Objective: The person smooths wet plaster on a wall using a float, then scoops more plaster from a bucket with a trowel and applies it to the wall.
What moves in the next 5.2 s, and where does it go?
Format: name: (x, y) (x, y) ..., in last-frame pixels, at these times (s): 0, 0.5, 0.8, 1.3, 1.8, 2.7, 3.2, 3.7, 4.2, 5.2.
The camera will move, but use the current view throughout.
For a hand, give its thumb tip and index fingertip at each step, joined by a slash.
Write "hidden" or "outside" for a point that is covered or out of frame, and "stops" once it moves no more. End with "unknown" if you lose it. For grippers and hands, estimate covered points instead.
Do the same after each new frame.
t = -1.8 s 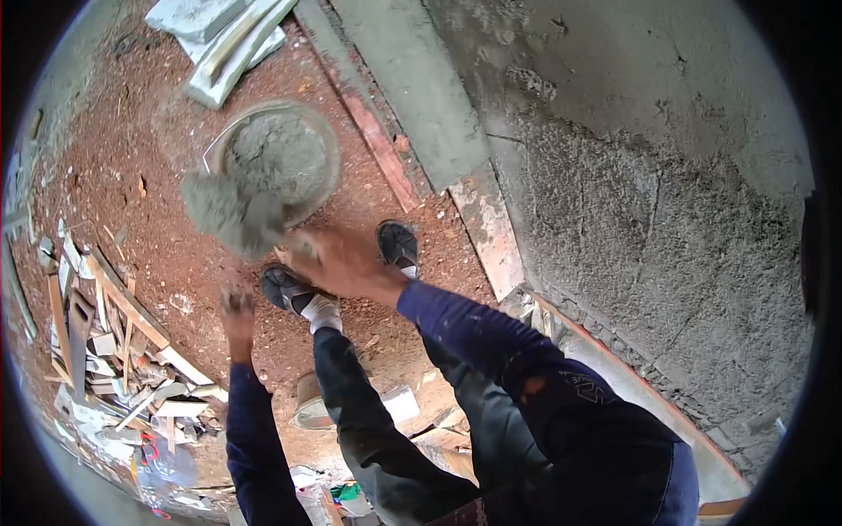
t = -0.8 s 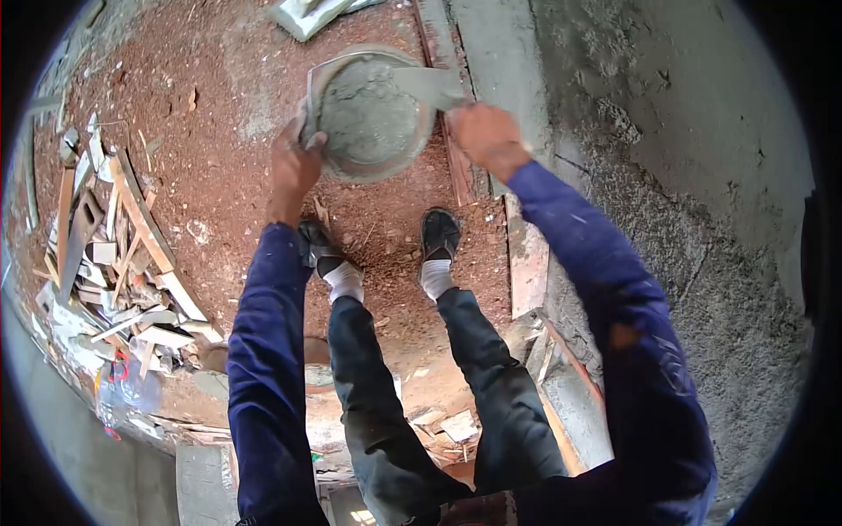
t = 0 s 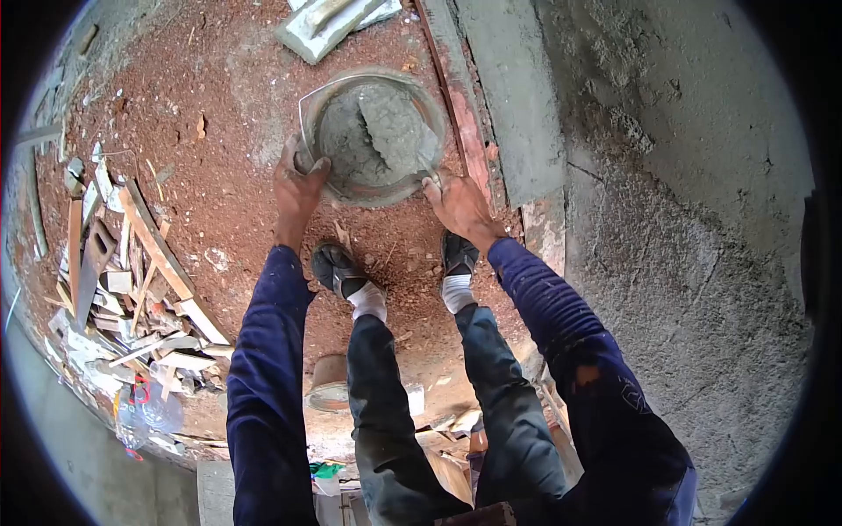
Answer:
round bucket of plaster: (374, 135) (382, 136) (382, 136) (408, 145) (335, 205) (340, 279) (571, 113) (428, 64) (246, 277) outside
metal trowel with wooden handle: (410, 155) (364, 234) (708, 182) (466, 153) (414, 230) (698, 77) (548, 153) (526, 103) (714, 62) outside
left hand: (328, 157)/(312, 138) (301, 206)/(285, 197) (325, 172)/(314, 158) (374, 176)/(365, 153) (306, 274)/(301, 256) (322, 353)/(306, 333) (514, 209)/(494, 148) (342, 203)/(321, 168) (218, 371)/(192, 333) outside
right hand: (429, 185)/(437, 174) (433, 252)/(422, 245) (708, 214)/(698, 204) (495, 177)/(500, 171) (449, 271)/(453, 256) (714, 118)/(702, 128) (579, 199)/(574, 190) (588, 189)/(577, 170) (731, 92)/(715, 92) (626, 59)/(603, 40)

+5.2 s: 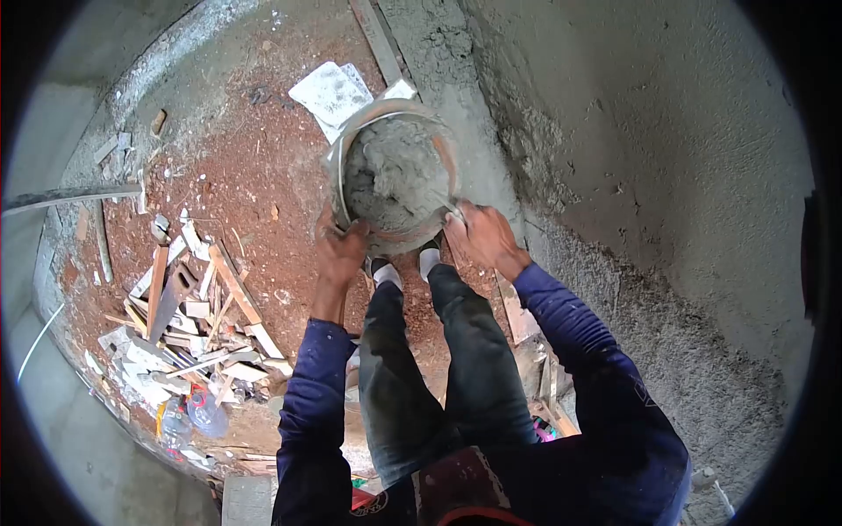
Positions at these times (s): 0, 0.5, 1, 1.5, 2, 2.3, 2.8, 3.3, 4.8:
round bucket of plaster: (395, 174) (323, 211) (379, 210) (416, 123) (340, 181) (339, 238) (409, 186) (394, 151) (392, 146)
metal trowel with wooden handle: (424, 188) (386, 166) (509, 138) (442, 154) (372, 169) (536, 128) (450, 176) (420, 173) (416, 172)
left hand: (363, 222)/(359, 201) (307, 252)/(293, 240) (364, 244)/(349, 237) (394, 169)/(384, 148) (325, 228)/(311, 221) (328, 274)/(316, 266) (391, 230)/(375, 211) (367, 198)/(356, 181) (371, 191)/(359, 172)
right hand: (453, 221)/(458, 204) (429, 187)/(423, 188) (546, 157)/(550, 161) (466, 175)/(472, 177) (418, 182)/(418, 183) (540, 146)/(533, 150) (478, 198)/(483, 196) (451, 200)/(457, 192) (439, 196)/(444, 189)

